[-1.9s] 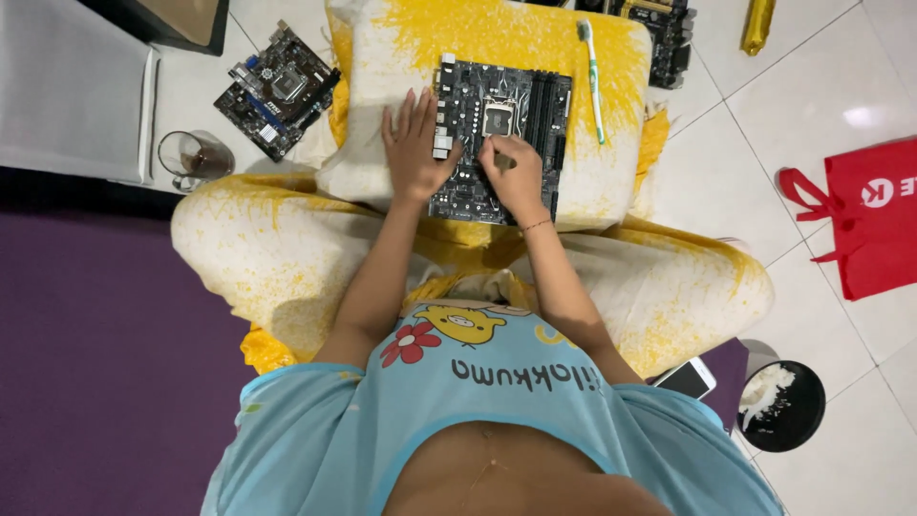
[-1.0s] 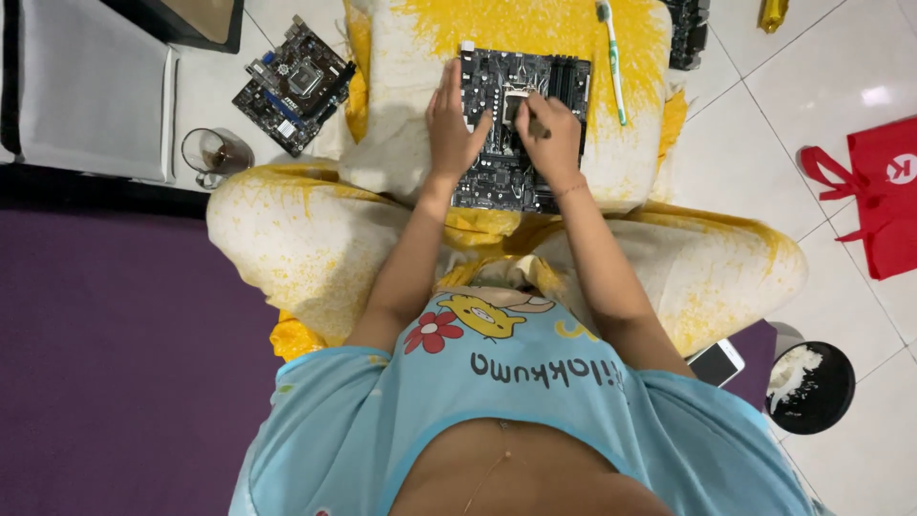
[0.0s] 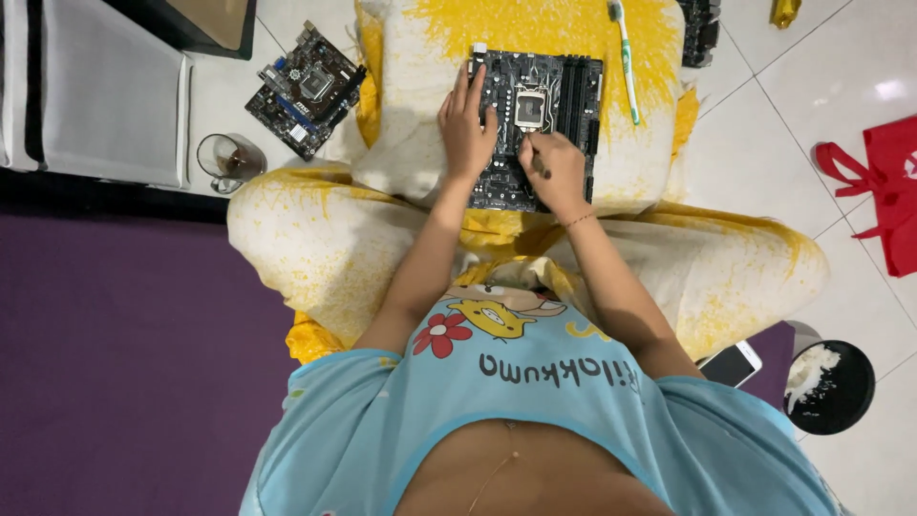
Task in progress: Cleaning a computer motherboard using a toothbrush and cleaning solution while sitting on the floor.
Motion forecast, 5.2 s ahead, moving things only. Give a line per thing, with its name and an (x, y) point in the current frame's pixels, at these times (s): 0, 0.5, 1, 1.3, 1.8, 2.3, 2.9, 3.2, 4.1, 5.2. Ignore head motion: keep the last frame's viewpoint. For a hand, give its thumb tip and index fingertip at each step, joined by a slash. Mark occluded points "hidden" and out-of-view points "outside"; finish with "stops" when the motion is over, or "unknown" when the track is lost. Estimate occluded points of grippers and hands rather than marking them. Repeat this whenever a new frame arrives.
small wooden-handled paintbrush: (539, 161) (552, 65) (550, 112) (513, 121) (530, 74) (535, 67) (533, 87) (545, 54) (558, 55) (562, 100)
left hand: (492, 105)/(481, 65) (489, 101)/(484, 62) (491, 103)/(483, 65) (491, 103)/(490, 73) (490, 100)/(492, 75) (491, 104)/(495, 87) (493, 103)/(498, 86) (491, 106)/(498, 87) (489, 109)/(491, 81) (491, 105)/(487, 77)
right hand: (524, 139)/(528, 162) (537, 51)/(542, 85) (531, 102)/(526, 124) (494, 102)/(501, 118) (506, 68)/(512, 91) (507, 66)/(509, 85) (511, 97)/(508, 98) (527, 62)/(519, 69) (543, 69)/(532, 66) (548, 104)/(540, 120)

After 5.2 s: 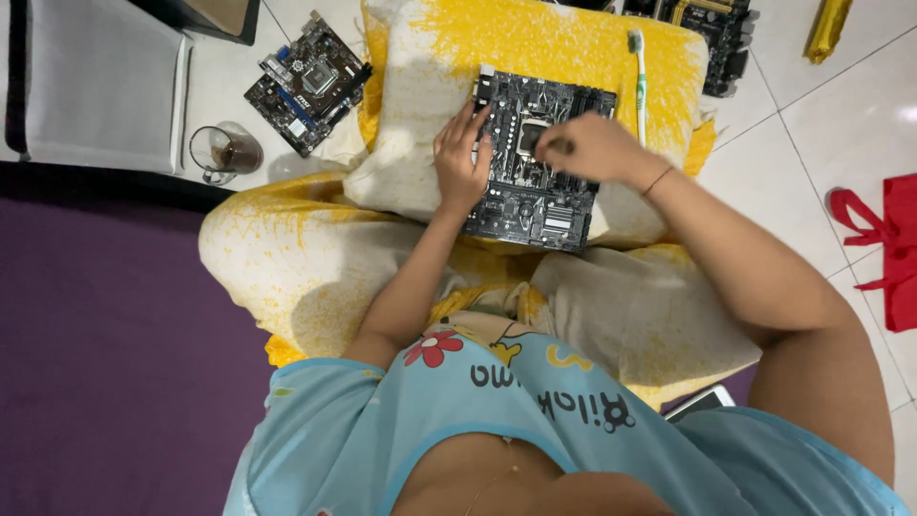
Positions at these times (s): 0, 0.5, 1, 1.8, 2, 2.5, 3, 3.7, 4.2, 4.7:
small wooden-handled paintbrush: (559, 145) (581, 133) (579, 127) (581, 127) (581, 107) (570, 57) (520, 124) (569, 81) (589, 94) (581, 124)
right hand: (543, 148)/(535, 161) (564, 149)/(557, 146) (561, 122)/(556, 135) (563, 132)/(556, 152) (561, 110)/(556, 135) (556, 56)/(556, 82) (510, 132)/(509, 155) (552, 73)/(547, 108) (572, 90)/(562, 110) (564, 117)/(558, 137)

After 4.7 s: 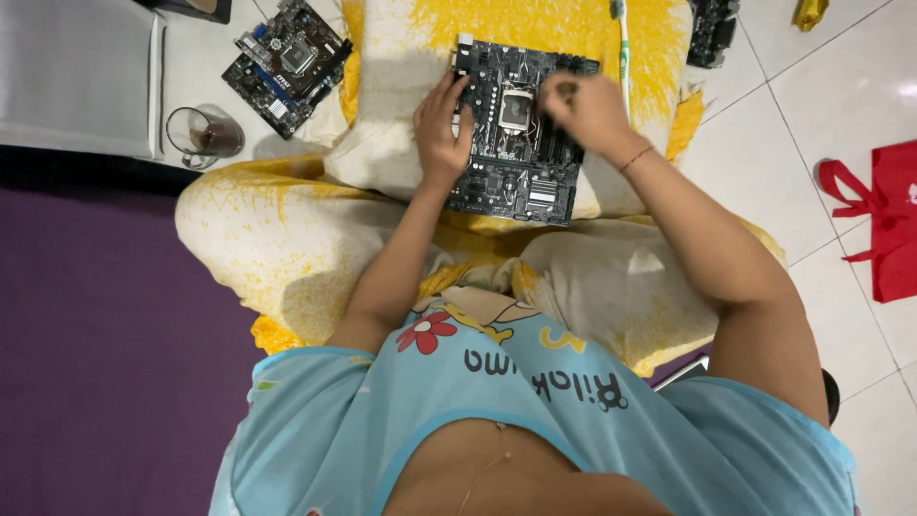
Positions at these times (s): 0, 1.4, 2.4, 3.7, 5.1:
small wooden-handled paintbrush: (565, 92) (553, 135) (528, 164) (552, 132) (510, 160)
right hand: (547, 85)/(542, 107) (548, 128)/(543, 146) (518, 152)/(528, 165) (532, 132)/(539, 161) (494, 170)/(507, 167)

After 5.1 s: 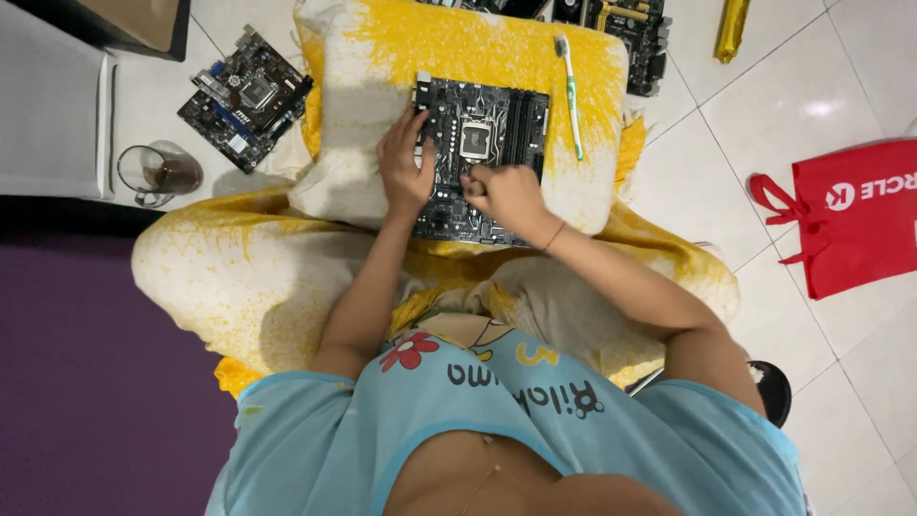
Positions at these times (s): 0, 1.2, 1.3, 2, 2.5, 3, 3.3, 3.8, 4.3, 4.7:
small wooden-handled paintbrush: (476, 185) (504, 157) (509, 163) (464, 167) (480, 96) (471, 116) (456, 117) (465, 104) (452, 116) (442, 126)
right hand: (461, 194)/(474, 191) (491, 148)/(480, 154) (495, 149)/(487, 158) (453, 156)/(451, 169) (488, 80)/(488, 101) (450, 115)/(442, 126) (440, 108)/(441, 129) (453, 91)/(459, 107) (444, 92)/(448, 102) (432, 115)/(438, 124)

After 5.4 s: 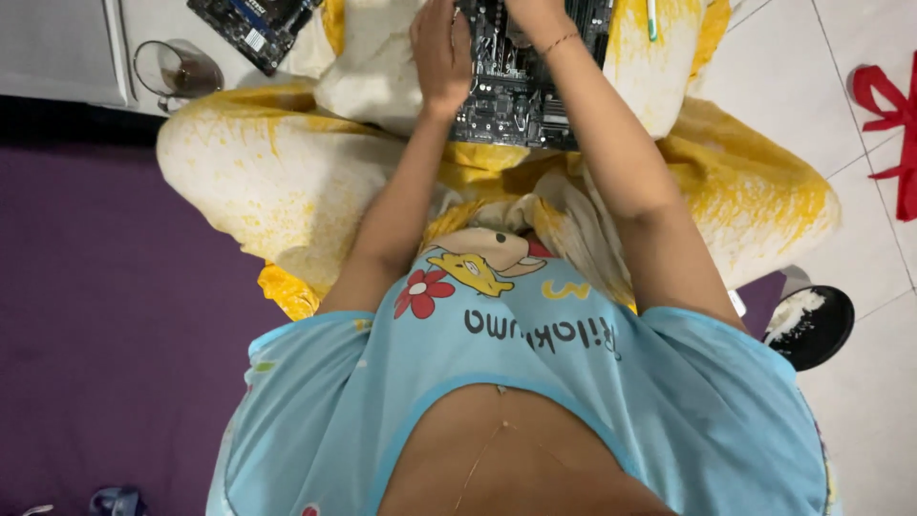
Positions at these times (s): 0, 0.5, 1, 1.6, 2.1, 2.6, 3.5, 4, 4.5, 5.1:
small wooden-handled paintbrush: (485, 13) (483, 19) (531, 66) (515, 106) (546, 89) (549, 82) (518, 109) (543, 90) (553, 75) (522, 104)
left hand: (457, 16)/outside (457, 31)/outside (462, 26)/outside (481, 48)/outside (474, 104)/outside (469, 93)/outside stops

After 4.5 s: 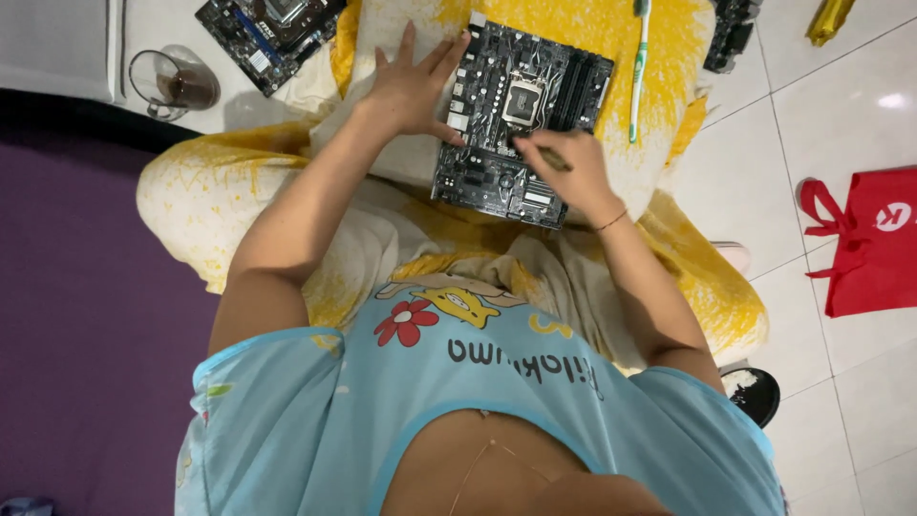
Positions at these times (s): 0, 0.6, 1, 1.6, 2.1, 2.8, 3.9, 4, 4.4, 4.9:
small wooden-handled paintbrush: (545, 153) (512, 172) (513, 178) (539, 157) (511, 178) (528, 165) (537, 151) (548, 143) (567, 104) (596, 85)
left hand: (465, 147)/(465, 36) (467, 147)/(466, 36) (467, 148)/(465, 37) (469, 150)/(466, 36) (466, 149)/(464, 38) (467, 149)/(465, 36) (464, 146)/(463, 37) (461, 149)/(461, 40) (462, 181)/(467, 103) (463, 195)/(467, 121)
right hand: (521, 141)/(534, 171) (498, 168)/(496, 174) (492, 175)/(496, 178) (514, 148)/(521, 171) (489, 185)/(489, 178) (508, 165)/(506, 171) (514, 147)/(515, 162) (529, 134)/(520, 144) (550, 89)/(542, 103) (570, 80)/(561, 98)

